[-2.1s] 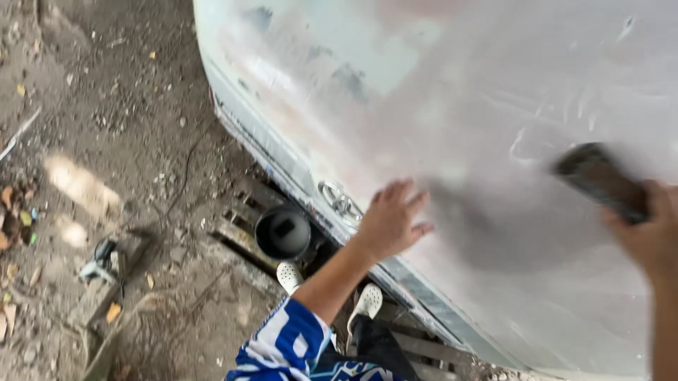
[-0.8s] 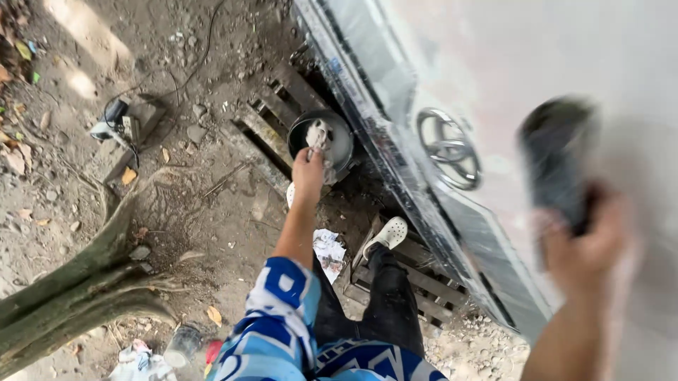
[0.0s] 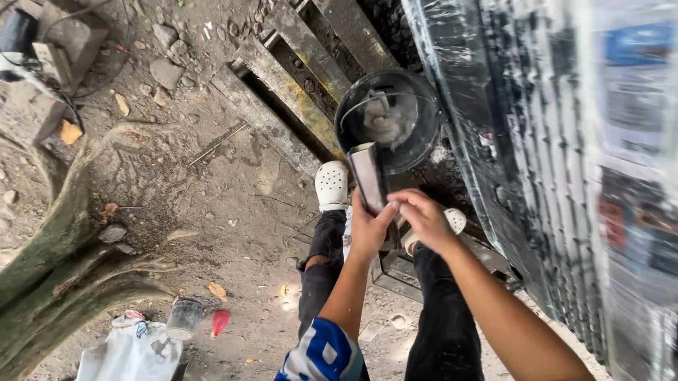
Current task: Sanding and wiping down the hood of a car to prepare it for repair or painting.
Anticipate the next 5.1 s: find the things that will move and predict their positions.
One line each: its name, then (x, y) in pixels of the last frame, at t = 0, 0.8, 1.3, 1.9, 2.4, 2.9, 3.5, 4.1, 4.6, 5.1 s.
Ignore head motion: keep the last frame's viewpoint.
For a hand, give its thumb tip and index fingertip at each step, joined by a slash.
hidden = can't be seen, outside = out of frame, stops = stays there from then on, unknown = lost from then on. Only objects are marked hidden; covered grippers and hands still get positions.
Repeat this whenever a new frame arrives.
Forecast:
long dark sanding block: (369, 182) (344, 167) (319, 193) (675, 51) outside outside (540, 50) outside (618, 97) (504, 135)
crumpled grey rag: (386, 119) (365, 124) (512, 174) hidden hidden hidden outside outside outside outside
left hand: (395, 202)/(373, 179) (359, 175)/(339, 159) (319, 197)/(312, 183) outside/(650, 3) outside outside (530, 96)/(538, 68) (583, 3)/outside (642, 117)/(603, 40) (522, 141)/(477, 95)
right hand: (403, 204)/(397, 194) (356, 123)/(358, 119) (492, 139)/(424, 119) unknown

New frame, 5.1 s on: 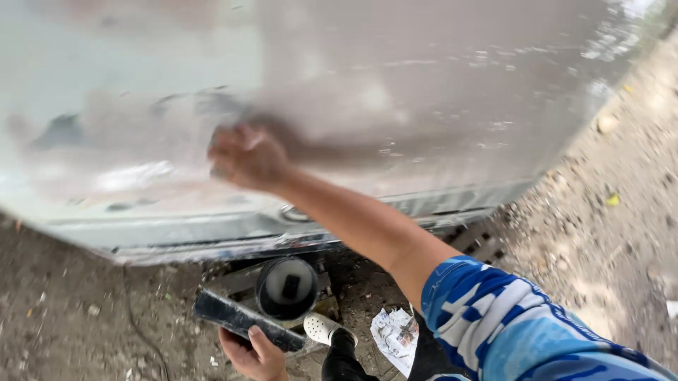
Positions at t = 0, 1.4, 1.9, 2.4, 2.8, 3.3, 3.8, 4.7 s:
long dark sanding block: (249, 322) (290, 338) (288, 360) (279, 360) (277, 354) (223, 293) outside outside
crumpled grey rag: (225, 153) (287, 237) (270, 265) (290, 241) (250, 305) (221, 335) outside (486, 1)
left hand: (247, 326)/(221, 321) (290, 347)/(272, 338) (287, 364)/(275, 353) (275, 363)/(266, 353) (279, 364)/(270, 356) (225, 332)/(237, 297) outside (195, 2)/outside
right hand: (262, 124)/(260, 133) (275, 242)/(290, 238) (269, 268)/(271, 248) (294, 254)/(282, 244) (258, 304)/(245, 293) (217, 366)/(213, 306) outside (459, 45)/(453, 36)

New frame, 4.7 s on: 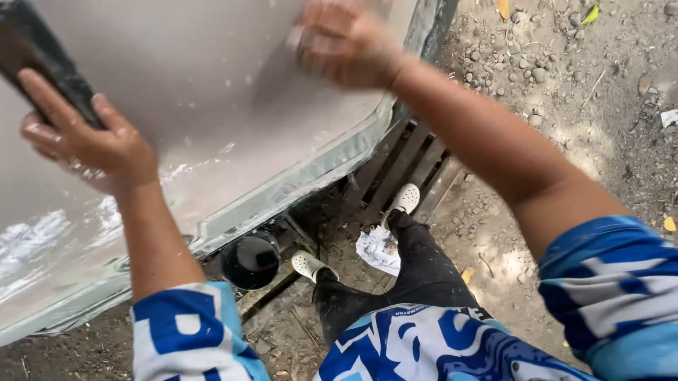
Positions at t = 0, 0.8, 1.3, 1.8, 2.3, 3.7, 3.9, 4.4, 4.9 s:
long dark sanding block: (40, 66) (87, 109) (89, 109) outside outside outside outside outside outside
crumpled grey rag: (307, 37) (354, 2) outside outside outside outside outside outside outside
left hand: (103, 118)/(35, 91) (124, 128)/(75, 110) (121, 126)/(68, 102) outside outside outside outside outside outside
right hand: (300, 76)/(288, 75) (358, 35)/(342, 0) outside outside outside outside outside outside outside

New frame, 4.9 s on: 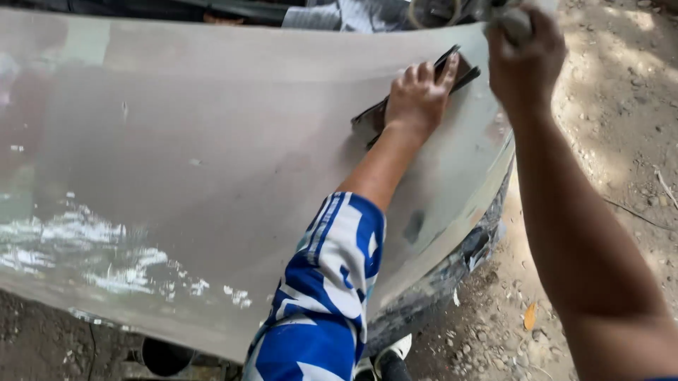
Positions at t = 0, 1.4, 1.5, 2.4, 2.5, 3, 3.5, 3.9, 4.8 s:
long dark sanding block: (417, 97) (392, 63) (392, 63) (435, 82) (445, 55) (438, 83) (436, 112) (417, 102) (443, 63)
crumpled grey rag: (514, 25) (251, 105) (251, 105) (247, 104) (248, 108) (249, 105) (249, 103) (247, 104) (254, 110)
left hand: (444, 93)/(455, 52) (282, 123)/(236, 85) (282, 123)/(236, 85) (277, 120)/(230, 86) (278, 121)/(232, 86) (281, 121)/(235, 86) (280, 119)/(233, 84) (277, 120)/(232, 85) (272, 122)/(238, 89)
right hand: (494, 34)/(504, 22) (633, 45)/(648, 52) (541, 51)/(547, 49) (414, 75)/(414, 40) (424, 51)/(426, 14) (427, 66)/(429, 29) (420, 89)/(419, 52) (399, 93)/(399, 55) (429, 57)/(433, 14)

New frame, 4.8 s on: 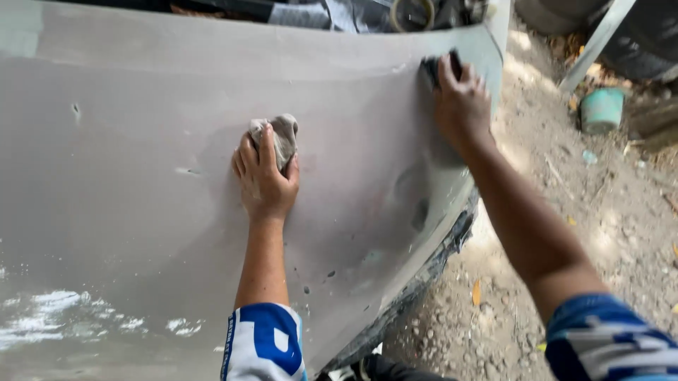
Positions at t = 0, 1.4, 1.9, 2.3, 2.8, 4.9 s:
long dark sanding block: (453, 95) (471, 128) (474, 91) (443, 98) (396, 135) hidden
crumpled grey rag: (276, 141) (266, 138) (269, 136) (266, 142) (260, 151) hidden
left hand: (292, 153)/(262, 120) (288, 155)/(257, 122) (289, 156)/(257, 122) (286, 161)/(253, 129) (282, 162)/(249, 132) unknown
right hand: (437, 90)/(442, 54) (447, 121)/(442, 90) (442, 103)/(449, 74) (418, 94)/(417, 62) (372, 138)/(358, 111) unknown

